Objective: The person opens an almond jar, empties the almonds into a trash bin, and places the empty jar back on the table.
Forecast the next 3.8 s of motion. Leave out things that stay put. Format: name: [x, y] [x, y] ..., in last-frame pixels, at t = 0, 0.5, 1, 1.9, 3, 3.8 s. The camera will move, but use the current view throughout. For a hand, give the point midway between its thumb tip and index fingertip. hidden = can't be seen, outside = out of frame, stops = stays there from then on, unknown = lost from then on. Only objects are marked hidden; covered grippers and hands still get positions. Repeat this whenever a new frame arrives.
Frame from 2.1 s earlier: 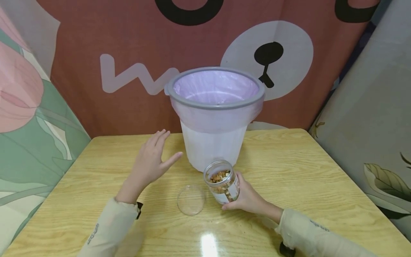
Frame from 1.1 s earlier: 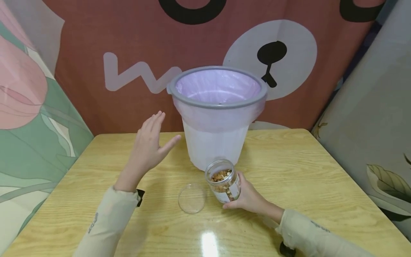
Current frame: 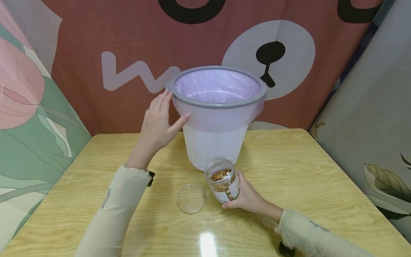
clear plastic almond jar: [222, 181] [222, 181] [222, 181] [222, 181] [236, 162] [255, 139]
left hand: [182, 103] [185, 98] stops

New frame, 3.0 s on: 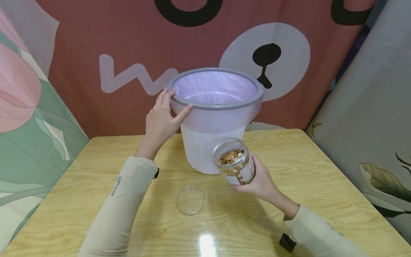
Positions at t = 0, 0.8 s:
clear plastic almond jar: [234, 163] [253, 139]
right hand: [239, 170] [256, 148]

